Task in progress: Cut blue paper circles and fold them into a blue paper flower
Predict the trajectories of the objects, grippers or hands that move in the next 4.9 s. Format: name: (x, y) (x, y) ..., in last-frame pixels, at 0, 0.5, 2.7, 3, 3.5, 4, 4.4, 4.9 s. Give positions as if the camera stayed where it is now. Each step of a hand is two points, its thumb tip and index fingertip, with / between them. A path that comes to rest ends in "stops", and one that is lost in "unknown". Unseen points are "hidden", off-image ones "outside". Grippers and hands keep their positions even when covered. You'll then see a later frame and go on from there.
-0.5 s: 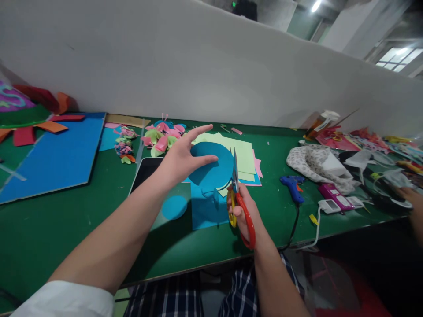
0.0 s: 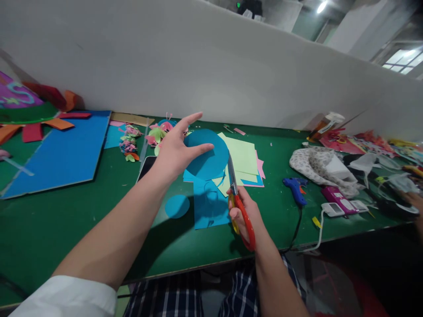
red and yellow handled scissors: (236, 196) (238, 197) (248, 193) (247, 193) (246, 193) (245, 193) (246, 192) (248, 192)
large blue paper circle: (206, 154) (214, 164) (230, 156) (230, 157) (228, 153) (225, 146) (230, 152) (232, 156)
left hand: (213, 145)/(203, 115) (222, 156)/(217, 124) (239, 167)/(235, 160) (239, 168)/(235, 163) (236, 167)/(231, 161) (228, 155)/(223, 153) (230, 160)/(223, 159) (232, 164)/(226, 162)
right hand: (227, 210)/(225, 195) (223, 210)/(227, 188) (246, 204)/(236, 183) (248, 202)/(236, 184) (241, 198)/(235, 186) (237, 194)/(234, 188) (242, 201)/(236, 184) (244, 197)/(237, 183)

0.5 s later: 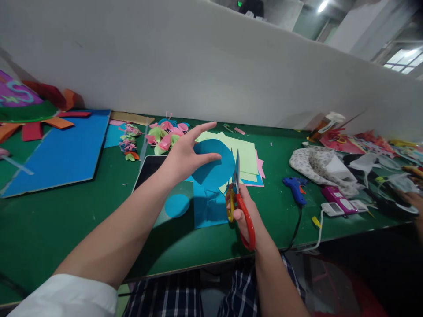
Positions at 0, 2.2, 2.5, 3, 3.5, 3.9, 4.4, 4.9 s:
red and yellow handled scissors: (237, 196) (247, 192) (247, 192) (246, 192) (245, 192) (246, 191) (248, 192) (242, 193)
large blue paper circle: (213, 163) (230, 155) (229, 156) (228, 153) (225, 146) (230, 152) (232, 156) (222, 146)
left hand: (221, 155)/(217, 123) (239, 166)/(234, 159) (238, 167)/(235, 163) (236, 166)/(231, 160) (228, 155)/(223, 152) (230, 159)/(223, 159) (232, 163)/(226, 162) (218, 146)/(215, 142)
right hand: (223, 209)/(226, 187) (246, 203)/(236, 183) (248, 202)/(236, 183) (241, 198)/(235, 186) (236, 194)/(234, 188) (242, 200)/(236, 183) (244, 197)/(237, 183) (234, 196)/(233, 188)

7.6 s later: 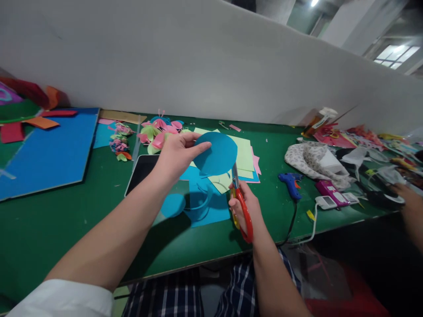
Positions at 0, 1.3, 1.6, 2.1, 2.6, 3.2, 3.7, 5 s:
red and yellow handled scissors: hidden (245, 172) (251, 169) (278, 159) (240, 166) (248, 166) (245, 168) (211, 185)
large blue paper circle: (215, 153) (172, 228) (180, 202) (192, 161) (213, 165) (216, 172) (213, 175) (186, 145)
small blue paper circle: (172, 205) (172, 205) (199, 187) (241, 158) (215, 173) (216, 181) (213, 183) (186, 150)
left hand: (213, 145)/(209, 142) (176, 212)/(175, 216) (176, 198)/(174, 204) (191, 154)/(186, 162) (214, 164)/(212, 160) (217, 175)/(214, 173) (217, 175)/(214, 175) (189, 146)/(184, 144)

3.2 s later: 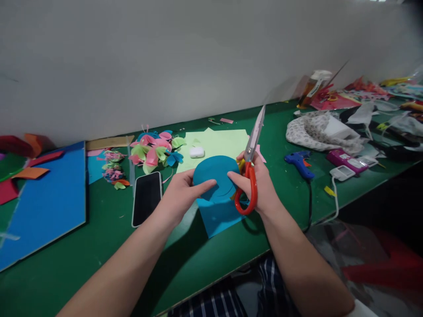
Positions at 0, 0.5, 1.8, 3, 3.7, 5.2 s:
red and yellow handled scissors: (249, 162) (247, 165) (214, 195) (212, 200) hidden (213, 203)
large blue paper circle: (216, 178) (214, 181) (172, 160) (170, 161) (163, 157) (154, 157)
small blue paper circle: (220, 185) (218, 188) (178, 162) (176, 164) (173, 160) (167, 159)
left hand: (218, 181)/(215, 178) (218, 181)/(215, 181) (176, 162)/(171, 159) (174, 161)/(169, 156) (167, 157)/(166, 160) (154, 156)/(149, 147)
right hand: (227, 174)/(238, 163) (227, 175)/(236, 164) (197, 214)/(200, 185) (196, 215)/(199, 196) unknown

